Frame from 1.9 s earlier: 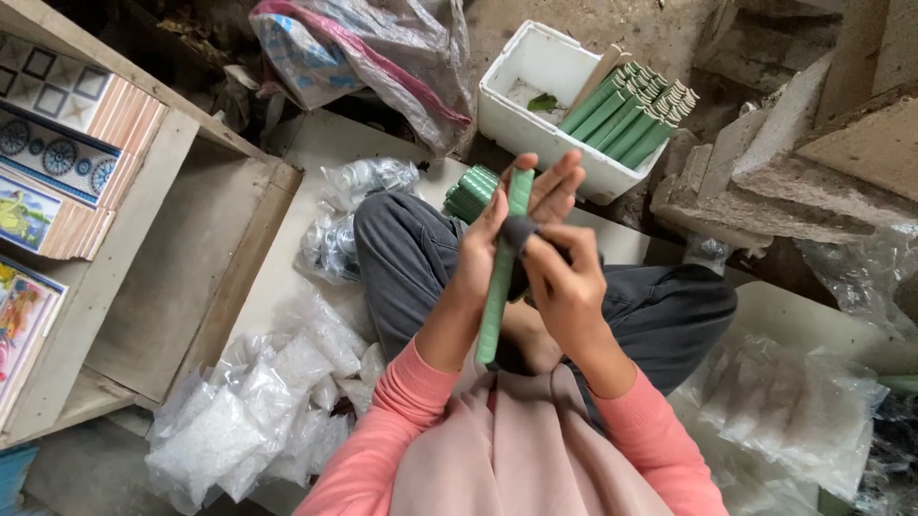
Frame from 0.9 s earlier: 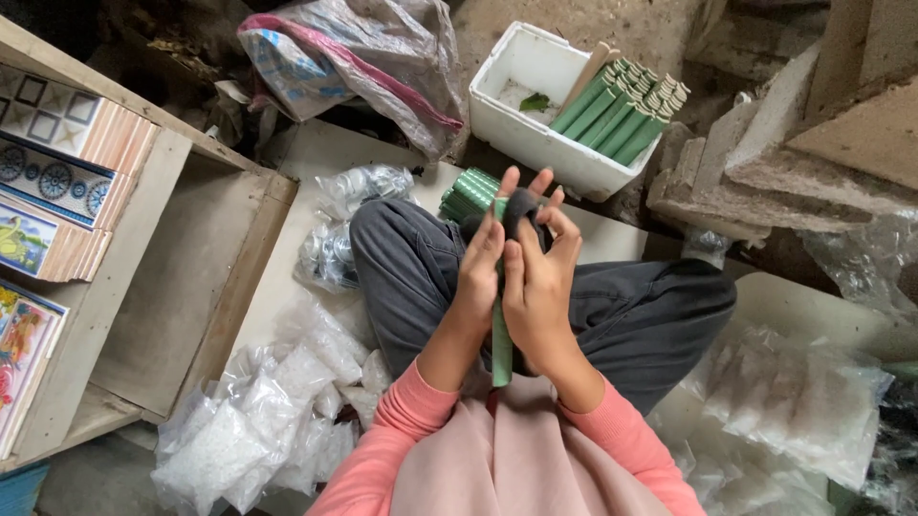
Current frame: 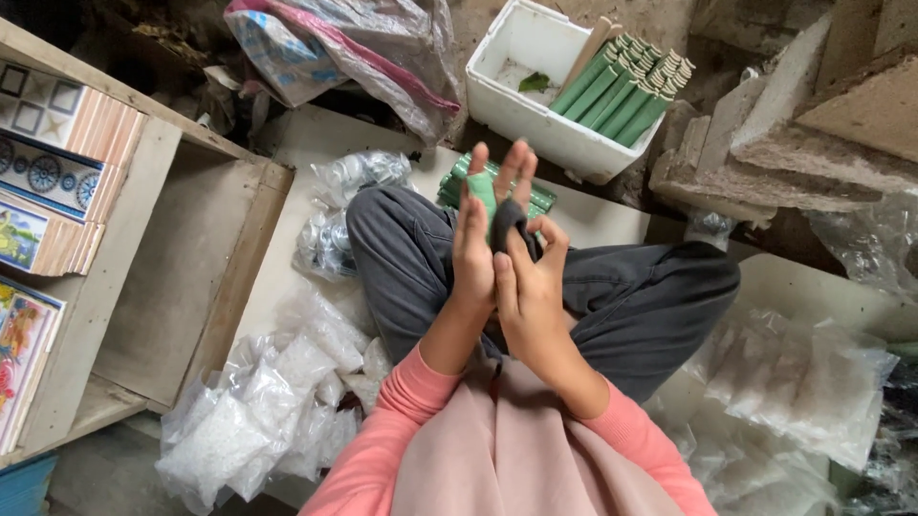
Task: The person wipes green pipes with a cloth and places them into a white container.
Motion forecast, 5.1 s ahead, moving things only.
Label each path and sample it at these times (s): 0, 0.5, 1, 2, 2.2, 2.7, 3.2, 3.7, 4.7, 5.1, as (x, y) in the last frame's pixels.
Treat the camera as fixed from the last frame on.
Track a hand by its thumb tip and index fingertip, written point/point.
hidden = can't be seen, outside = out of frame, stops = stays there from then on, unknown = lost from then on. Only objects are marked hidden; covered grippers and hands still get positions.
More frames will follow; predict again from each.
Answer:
black and green cloth: (509, 226) (512, 351) (514, 359) (542, 326) (583, 261) (579, 195) (573, 189) (613, 201) (561, 277) (533, 298)
green ribbed pipe piece: (485, 215) (485, 220) (479, 254) (490, 256) (490, 256) (490, 256) (490, 256) (490, 256) hidden hidden
green ribbed pipe piece: hidden hidden hidden hidden hidden hidden (569, 136) (549, 195) (531, 268) (523, 265)
left hand: (477, 199)/(476, 147) (447, 180)/(448, 150) (447, 229)/(439, 223) (487, 194)/(477, 188) (537, 153)/(537, 146) (575, 139)/(572, 121) (572, 137)/(574, 117) (553, 178)/(581, 151) (520, 272)/(540, 256) (509, 267)/(529, 253)
right hand: (505, 255)/(503, 221) (532, 292)/(528, 286) (513, 282)/(528, 287) (524, 277)/(534, 281) (566, 192)/(571, 182) (576, 132)/(582, 113) (570, 127)/(578, 131) (607, 138)/(598, 134) (584, 201)/(563, 188) (542, 241)/(526, 234)

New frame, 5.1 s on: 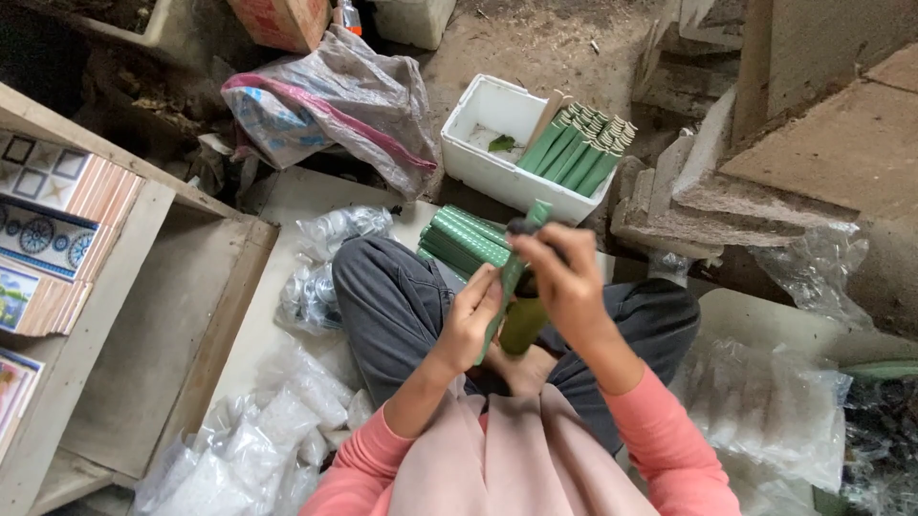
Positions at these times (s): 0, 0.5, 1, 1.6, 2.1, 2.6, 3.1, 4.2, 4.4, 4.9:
black and green cloth: (524, 301) (502, 291) (519, 263) (479, 316) (471, 329) (507, 209) (484, 354) (497, 379) (495, 381) (524, 298)
green ribbed pipe piece: (509, 280) (495, 269) (486, 253) (489, 246) (453, 221) (505, 276) (431, 232) (460, 302) (459, 305) (470, 264)
left hand: (496, 281)/(514, 268) (454, 267)/(512, 262) (441, 243)/(498, 244) (454, 246)/(513, 215) (443, 227)/(464, 188) (501, 275)/(510, 242) (425, 237)/(421, 198) (420, 274)/(416, 274) (419, 273)/(414, 275) (423, 249)/(419, 250)
right hand: (528, 244)/(512, 239) (486, 307)/(482, 293) (482, 283)/(470, 280) (491, 297)/(475, 290) (490, 321)/(469, 319) (518, 208)/(504, 198) (488, 347)/(490, 336) (492, 316)/(500, 324) (487, 316)/(501, 325) (545, 294)/(554, 258)

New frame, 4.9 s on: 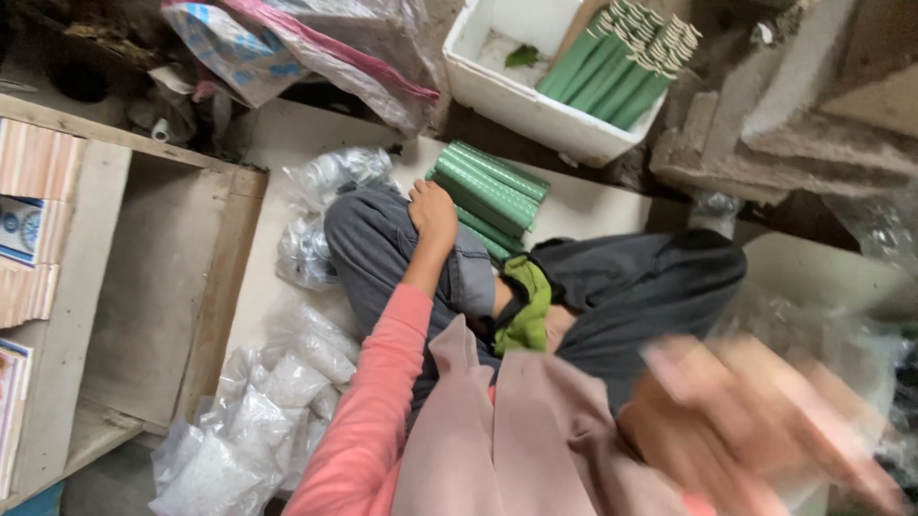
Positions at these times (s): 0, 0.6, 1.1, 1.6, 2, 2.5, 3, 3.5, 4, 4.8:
black and green cloth: (522, 305) (522, 305) (522, 305) (522, 305) (522, 305) (522, 305) (522, 305) (522, 305) (497, 472) outside
green ribbed pipe piece: hidden hidden hidden hidden hidden (454, 243) (329, 416) (342, 410) (388, 409) (501, 476)
green ribbed pipe piece: hidden hidden hidden hidden hidden (432, 324) (293, 485) (288, 488) (338, 510) (338, 510)
left hand: (433, 189)/(429, 189) (445, 176)/(436, 167) (504, 144)/(508, 120) (570, 107)/(577, 79) (567, 100)/(576, 84) (391, 217)/(392, 205) (343, 401)/(347, 383) (346, 415)/(345, 403) (370, 411)/(400, 394) (465, 480)/(518, 438)
right hand: (573, 267)/(587, 224) (675, 242)/(701, 214) (744, 154)/(759, 132) (580, 102)/(580, 79) (581, 92)/(582, 83) (492, 245)/(477, 251) outside/(342, 515) (381, 484)/(366, 481) (521, 399)/(525, 386) outside/(515, 431)

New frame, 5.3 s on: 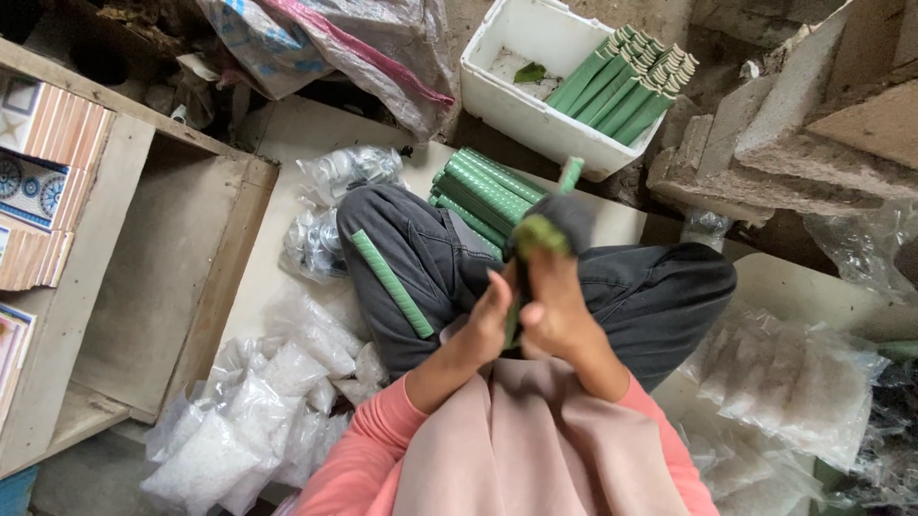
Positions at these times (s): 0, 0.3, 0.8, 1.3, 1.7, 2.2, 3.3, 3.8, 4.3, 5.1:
black and green cloth: (552, 229) (538, 252) (561, 215) (535, 265) (516, 191) (537, 185) (490, 309) (511, 333) (506, 343) (471, 285)
green ribbed pipe piece: (536, 255) (512, 209) (523, 193) (516, 238) (510, 232) (529, 273) (438, 209) (479, 241) (471, 242) hidden
left hand: (494, 275)/(527, 246) (449, 240)/(510, 184) (492, 283)/(508, 216) (495, 254)/(516, 198) (494, 253)/(502, 210) (518, 279)/(532, 230) (427, 215)/(442, 173) (492, 247)/(458, 239) (496, 252)/(465, 238) (360, 248)/(321, 233)
right hand: (533, 314)/(519, 236) (498, 336)/(488, 260) (533, 309)/(519, 209) (528, 246)/(519, 236) (527, 238)/(527, 174) (588, 186)/(585, 169) (509, 283)/(509, 265) (530, 275)/(536, 264) (518, 277)/(528, 276) (400, 283)/(393, 270)

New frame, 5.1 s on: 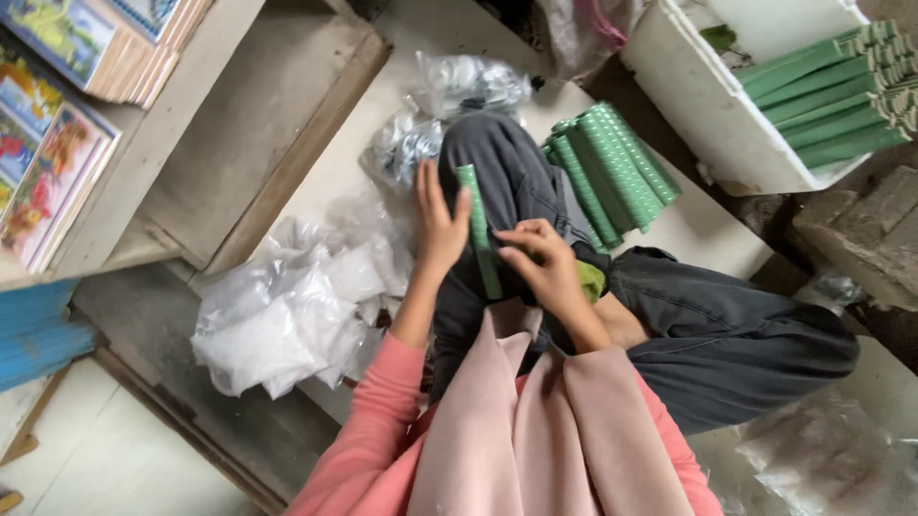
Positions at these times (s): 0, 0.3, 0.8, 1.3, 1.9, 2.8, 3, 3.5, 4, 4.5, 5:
black and green cloth: (574, 280) (552, 293) (544, 331) (709, 385) (819, 480) (646, 427) (634, 434) (600, 330) (568, 295) (568, 286) (588, 318)
green ribbed pipe piece: (479, 232) (479, 216) (539, 246) (620, 331) (620, 380) (595, 255) (569, 228) (590, 193) (562, 198) (553, 209) (553, 209)
left hand: (465, 193)/(432, 163) (487, 193)/(465, 154) (546, 181)/(553, 118) (621, 235)/(690, 183) (652, 322)/(715, 274) (599, 237)/(612, 156) (541, 197)/(534, 117) (571, 149)/(559, 103) (544, 156)/(544, 138) (544, 152)/(537, 139) (554, 141)/(542, 137)
right hand: (501, 251)/(499, 234) (484, 267)/(485, 245) (533, 310)/(519, 298) (614, 318)/(620, 298) (702, 357)/(736, 345) (612, 343)/(638, 323) (617, 359)/(645, 342) (655, 291)/(649, 274) (608, 248)/(613, 248) (621, 254)/(624, 255) (619, 280)/(619, 271)

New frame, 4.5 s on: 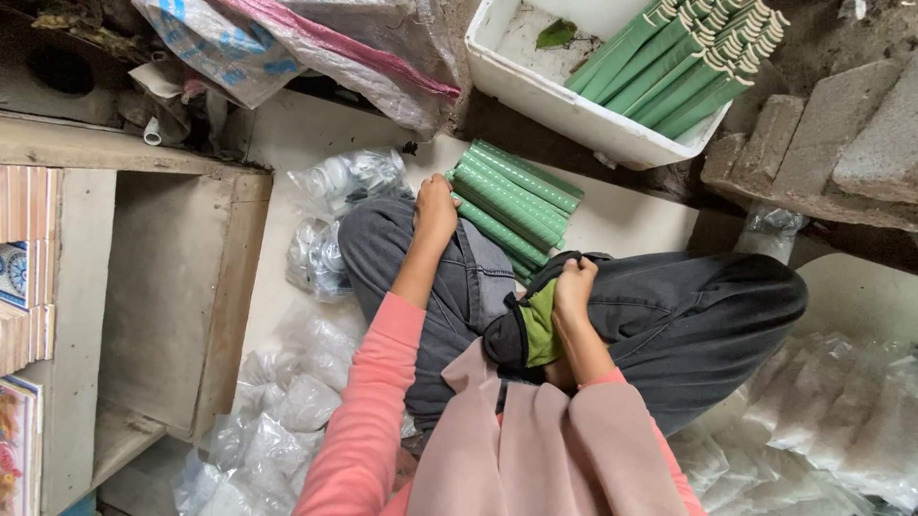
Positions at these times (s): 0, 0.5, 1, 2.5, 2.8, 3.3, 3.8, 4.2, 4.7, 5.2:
black and green cloth: (528, 321) (535, 372) (538, 331) (538, 331) (538, 331) (538, 331) (538, 331) (535, 314) (609, 398) (415, 444)
bunch of green pipe pieces: hidden hidden hidden (578, 24) (338, 341) (342, 361) (354, 350) stops
green ribbed pipe piece: hidden hidden hidden hidden hidden hidden (414, 312) (396, 340) (401, 358) (493, 277)
left hand: (461, 197)/(450, 188) (456, 195)/(444, 195) (580, 121)/(589, 105) (557, 45)/(565, 11) (353, 235)/(340, 213) (355, 299)/(346, 289) (364, 306)/(354, 308) (341, 341)/(336, 346) (341, 400)/(361, 347) (439, 357)/(425, 309)
right hand: (573, 262)/(579, 259) (563, 310)/(562, 297) (663, 150)/(663, 116) (574, 66)/outside (464, 296)/(451, 215) (424, 328)/(408, 305) (468, 307)/(457, 283) (571, 290)/(584, 278) (670, 404)/(664, 356) (459, 391)/(438, 367)

